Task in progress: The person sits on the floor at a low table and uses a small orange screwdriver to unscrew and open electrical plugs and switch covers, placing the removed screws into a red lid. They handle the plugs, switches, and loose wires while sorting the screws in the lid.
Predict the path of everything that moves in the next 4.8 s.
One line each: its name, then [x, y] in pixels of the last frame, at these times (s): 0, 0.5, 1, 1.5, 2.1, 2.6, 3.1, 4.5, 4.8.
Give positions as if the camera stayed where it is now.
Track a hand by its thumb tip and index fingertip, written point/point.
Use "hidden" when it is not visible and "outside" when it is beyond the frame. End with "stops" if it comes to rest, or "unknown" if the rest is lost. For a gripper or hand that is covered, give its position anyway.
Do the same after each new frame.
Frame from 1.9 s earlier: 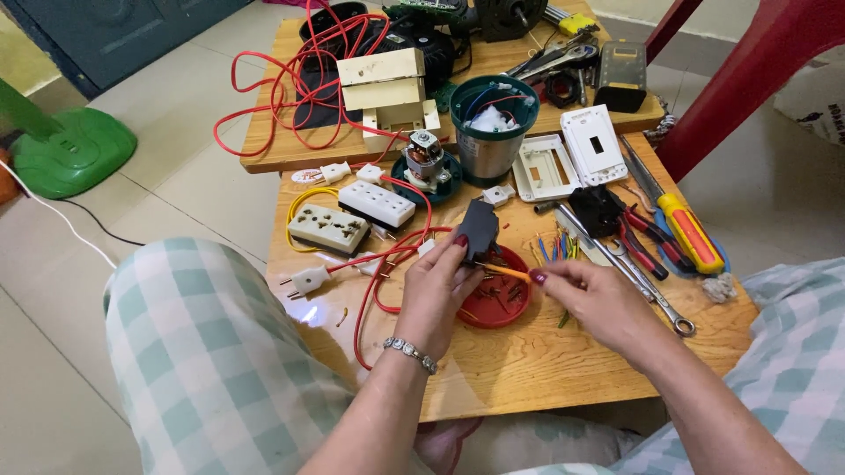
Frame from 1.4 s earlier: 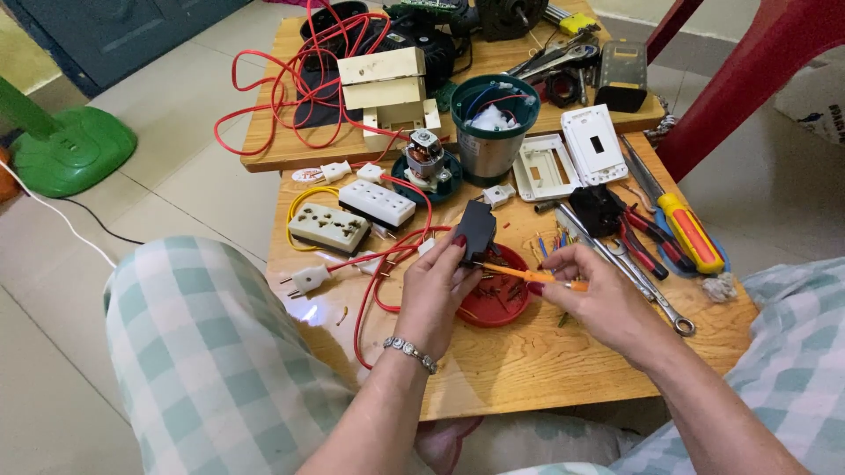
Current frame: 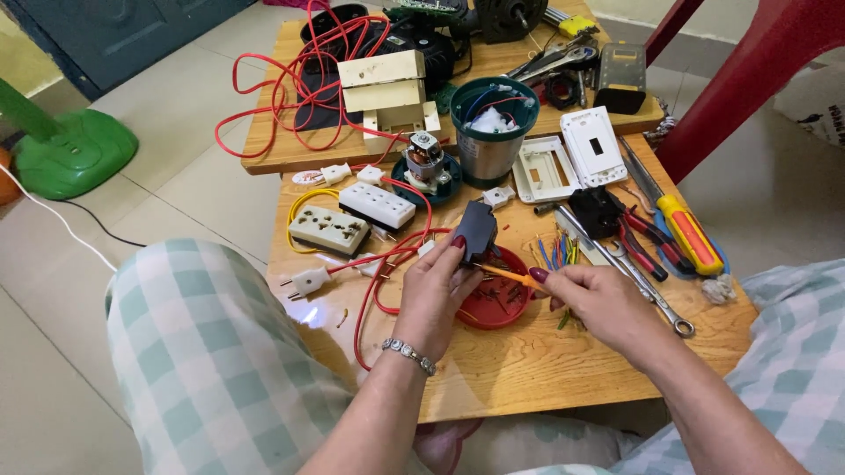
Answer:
small orange screwdriver: [519, 278] [517, 277] [521, 278] [516, 279] [514, 282] [516, 285] [519, 290] [576, 224] [590, 217]
dark gray switch block: [477, 231] [476, 231] [476, 232] [478, 231] [481, 235] [484, 239] [471, 227] [542, 214] [557, 205]
left hand: [461, 246]/[460, 228] [460, 248]/[459, 229] [459, 250]/[458, 233] [461, 249]/[460, 230] [467, 251]/[465, 229] [470, 257]/[468, 234] [461, 244]/[450, 224] [464, 252]/[461, 236] [447, 257]/[452, 234]
right hand: [545, 281]/[545, 307] [545, 287]/[536, 294] [539, 299]/[532, 286] [541, 293]/[529, 289] [543, 297]/[527, 294] [539, 296]/[523, 299] [529, 309]/[515, 305] [538, 243]/[562, 253] [557, 227]/[587, 243]

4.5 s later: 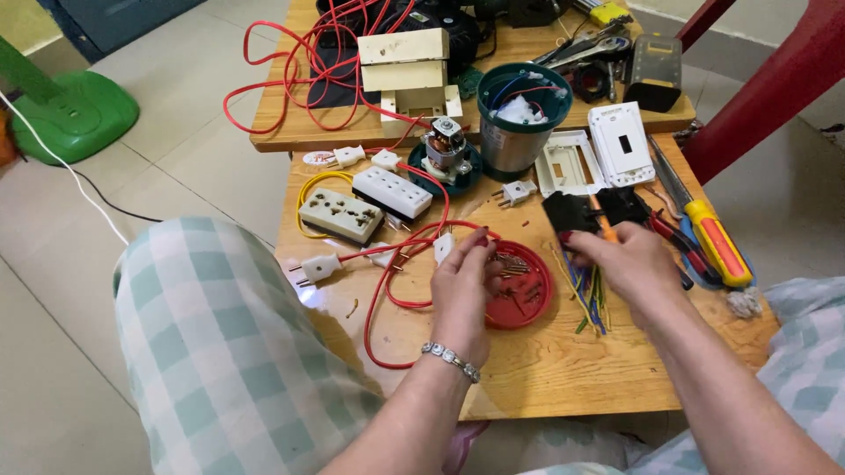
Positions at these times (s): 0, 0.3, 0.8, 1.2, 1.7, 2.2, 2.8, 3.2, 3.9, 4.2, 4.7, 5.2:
small orange screwdriver: [605, 224] [618, 218] [611, 211] [597, 214] [575, 221] [538, 264] [521, 287] [506, 288] [533, 268] [511, 299] [536, 293] [557, 268]
dark gray switch block: [569, 212] [584, 203] [586, 191] [583, 193] [589, 204] stops
white plug with red cord: [444, 247] [444, 247] [444, 247] [444, 247] [444, 245] [432, 239] [450, 248] [454, 248] [457, 252] stops
left hand: [488, 247]/[483, 231] [470, 251]/[475, 228] [453, 246]/[456, 226] [401, 236]/[403, 218] [458, 257]/[434, 235] [430, 249]/[424, 236] [446, 257]/[437, 245] [450, 257]/[440, 245] [456, 262]/[447, 249] stops
right hand: [563, 242]/[586, 254] [583, 227]/[612, 245] [593, 222]/[621, 212] [581, 227]/[584, 225] [559, 244]/[558, 232] [551, 281]/[539, 264] [549, 297]/[542, 287] [529, 298]/[524, 288] [548, 278]/[549, 270] [539, 301]/[531, 296] [562, 295]/[562, 290] [572, 271]/[584, 247]

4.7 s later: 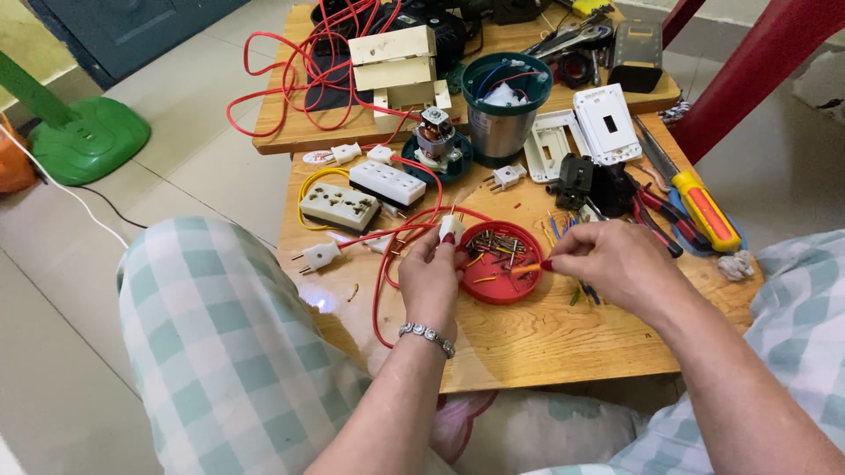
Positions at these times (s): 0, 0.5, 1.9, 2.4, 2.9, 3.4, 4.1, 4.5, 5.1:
small orange screwdriver: [528, 268] [546, 241] [563, 231] [559, 237] [555, 235] [549, 240] [548, 237] [536, 241] [537, 229]
right hand: [553, 268]/[554, 264] [560, 241]/[571, 219] [571, 219]/[574, 209] [569, 226]/[572, 217] [567, 222]/[569, 211] [563, 227]/[569, 220] [566, 223]/[571, 219] [549, 229]/[553, 224] [557, 227]/[567, 219]

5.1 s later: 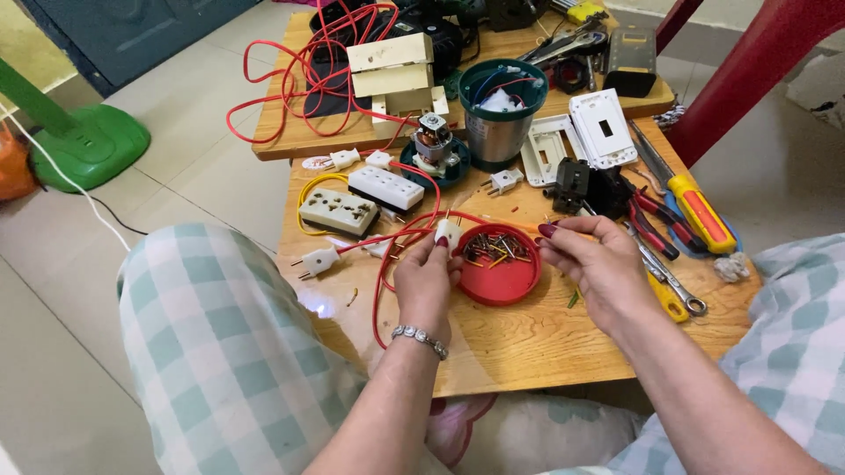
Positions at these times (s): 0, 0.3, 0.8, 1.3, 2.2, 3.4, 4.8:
small orange screwdriver: [531, 234] [523, 237] [518, 264] [518, 264] [530, 268] [523, 272] [527, 279]
white plug with red cord: [448, 234] [458, 228] [470, 234] [474, 238] [478, 245] [487, 245] [487, 248]
left hand: [443, 245]/[437, 239] [444, 238]/[446, 234] [465, 244]/[460, 233] [466, 249]/[465, 240] [467, 265]/[466, 241] [478, 267]/[477, 244] [475, 271]/[473, 251]
right hand: [551, 232]/[560, 224] [544, 238]/[544, 225] [552, 283]/[542, 297] [543, 280]/[538, 296] [554, 271]/[554, 291] [541, 288]/[532, 298] [542, 296]/[535, 279]

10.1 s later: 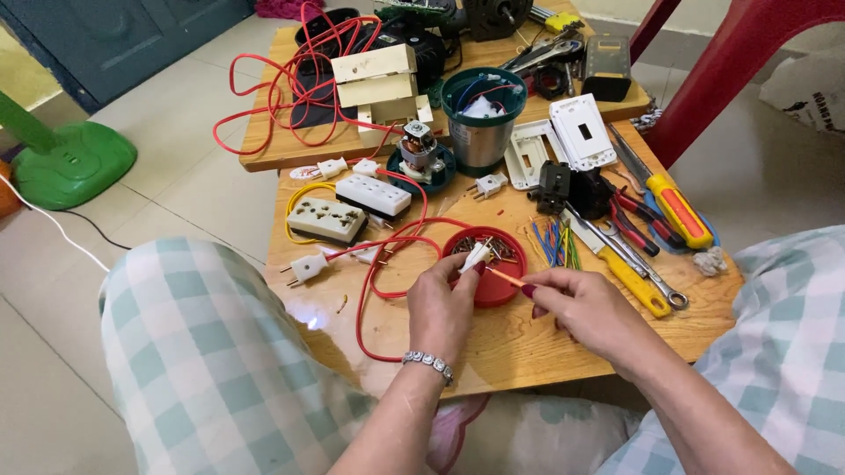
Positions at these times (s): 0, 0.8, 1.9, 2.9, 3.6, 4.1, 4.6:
small orange screwdriver: [514, 280] [514, 278] [519, 283] [536, 285] [540, 255] [530, 253] [501, 276]
white plug with red cord: [475, 256] [474, 254] [472, 253] [479, 259] [487, 259] [499, 262] [470, 254]
left hand: [474, 274]/[472, 257] [469, 261]/[467, 254] [465, 266]/[464, 256] [470, 273]/[473, 254] [471, 264]/[484, 270] [488, 274]/[493, 264] [461, 258]/[464, 256]
right hand: [539, 298]/[524, 289] [542, 290]/[526, 299] [529, 308]/[517, 282] [545, 313]/[543, 294] [522, 267]/[516, 271] [534, 259]/[528, 259] [520, 299]/[508, 281]

